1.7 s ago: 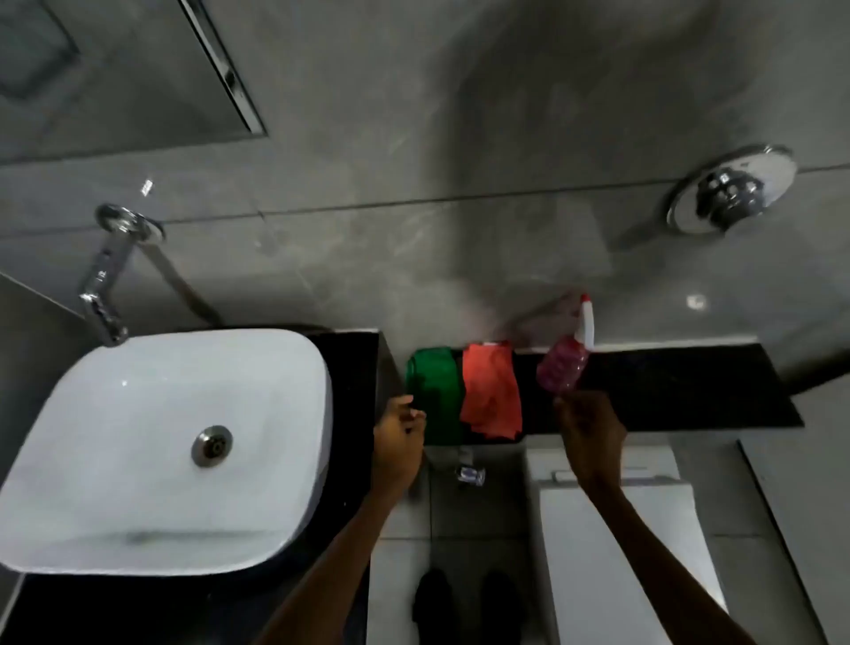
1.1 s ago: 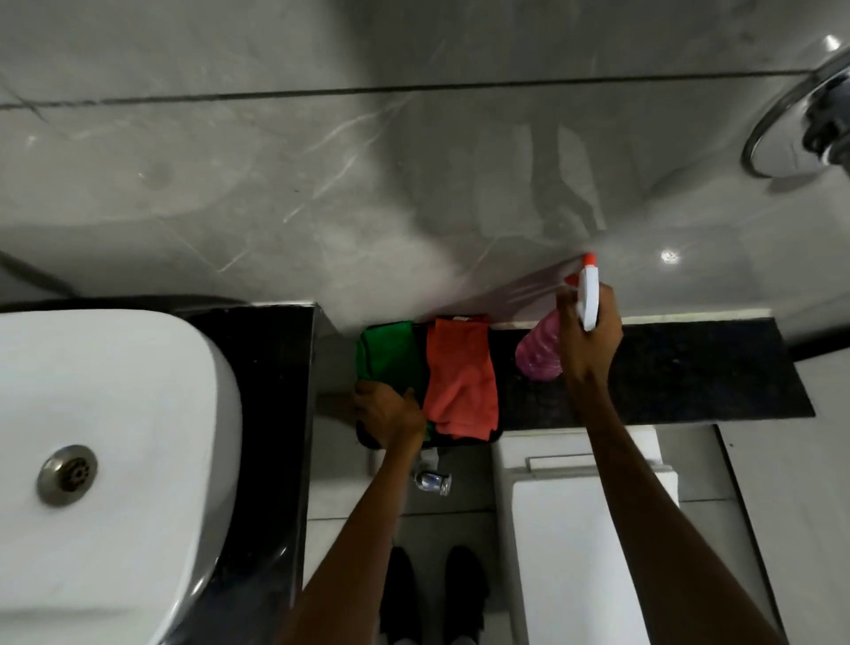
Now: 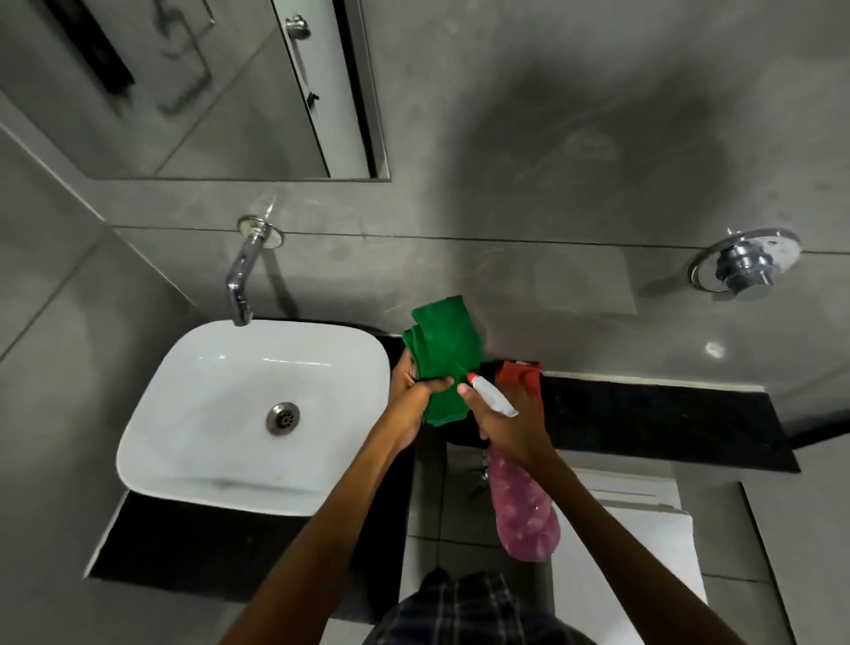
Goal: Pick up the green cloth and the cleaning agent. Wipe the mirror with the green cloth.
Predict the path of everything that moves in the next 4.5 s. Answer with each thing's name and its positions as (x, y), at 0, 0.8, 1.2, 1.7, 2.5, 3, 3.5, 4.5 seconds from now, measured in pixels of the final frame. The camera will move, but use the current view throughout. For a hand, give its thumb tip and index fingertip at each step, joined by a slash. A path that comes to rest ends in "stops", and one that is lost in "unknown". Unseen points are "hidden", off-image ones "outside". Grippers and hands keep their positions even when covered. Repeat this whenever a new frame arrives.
green cloth: (445, 355) (462, 350) (484, 364) (487, 368) (286, 122) outside outside outside
pink spray bottle: (518, 489) (548, 487) (599, 409) (606, 387) hidden hidden hidden hidden
left hand: (452, 389)/(439, 345) (470, 382)/(458, 340) (494, 389)/(477, 351) (495, 391)/(478, 353) (226, 139)/(192, 67) outside outside outside
right hand: (462, 386)/(475, 408) (486, 397)/(490, 403) (586, 372)/(597, 367) (596, 382)/(619, 364) (285, 54)/(277, 41) outside outside unknown

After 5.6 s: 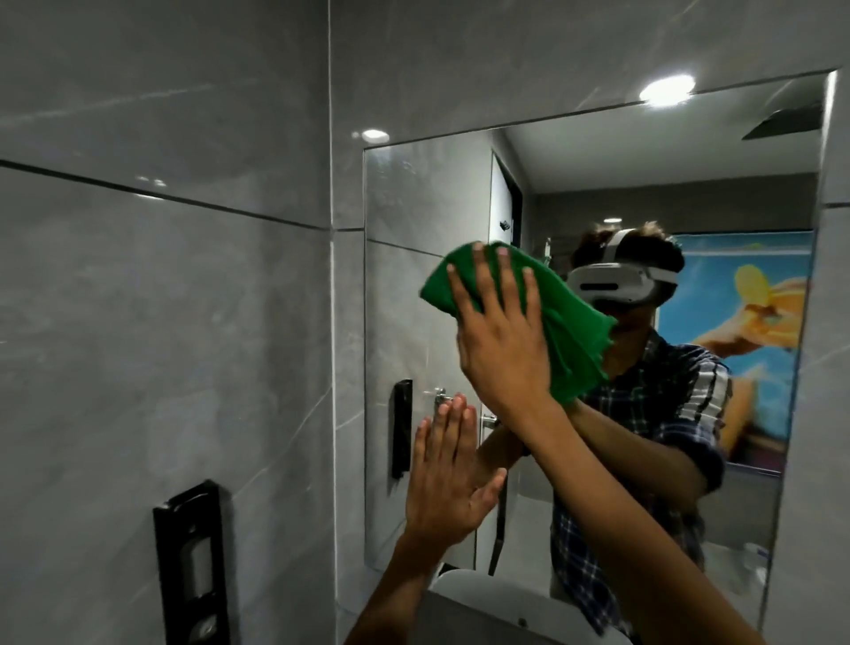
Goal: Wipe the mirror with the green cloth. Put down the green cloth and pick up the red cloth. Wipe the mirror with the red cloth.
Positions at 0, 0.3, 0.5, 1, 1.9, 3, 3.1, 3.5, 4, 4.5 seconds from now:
green cloth: (523, 319) (447, 346) (562, 344) (611, 471) outside outside outside outside hidden hidden
red cloth: outside outside outside outside outside outside outside outside (830, 618) (707, 418)
left hand: (497, 467)/(464, 409) (493, 463)/(458, 411) (495, 463)/(460, 408) (493, 464)/(461, 407) outside outside outside outside (749, 578)/(710, 491) (443, 437)/(412, 381)
right hand: (467, 321)/(460, 259) (419, 371)/(392, 356) (516, 360)/(493, 312) (556, 457)/(556, 400) outside outside outside outside (844, 579)/outside (705, 426)/(750, 375)

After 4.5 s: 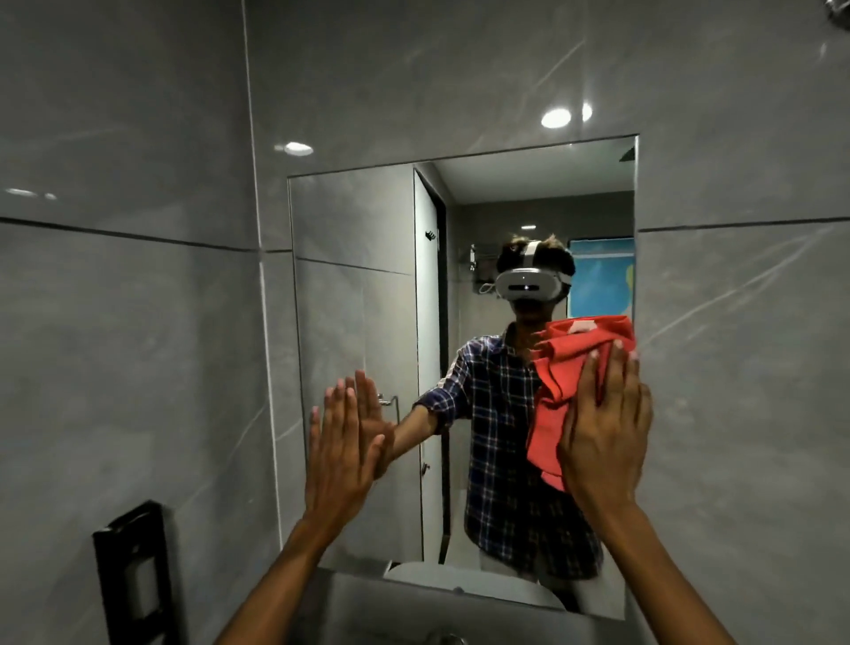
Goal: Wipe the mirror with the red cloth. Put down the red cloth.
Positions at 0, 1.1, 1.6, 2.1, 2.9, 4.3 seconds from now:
red cloth: (578, 392) (413, 302) (596, 180) (310, 254) (402, 387) outside
left hand: (378, 434)/(347, 387) (371, 423)/(347, 381) (376, 423)/(350, 380) (373, 421)/(351, 379) (370, 421)/(349, 380) outside
right hand: (580, 400)/(606, 357) (399, 323)/(420, 269) (560, 182)/(621, 163) (306, 265)/(312, 211) (393, 403)/(405, 361) outside

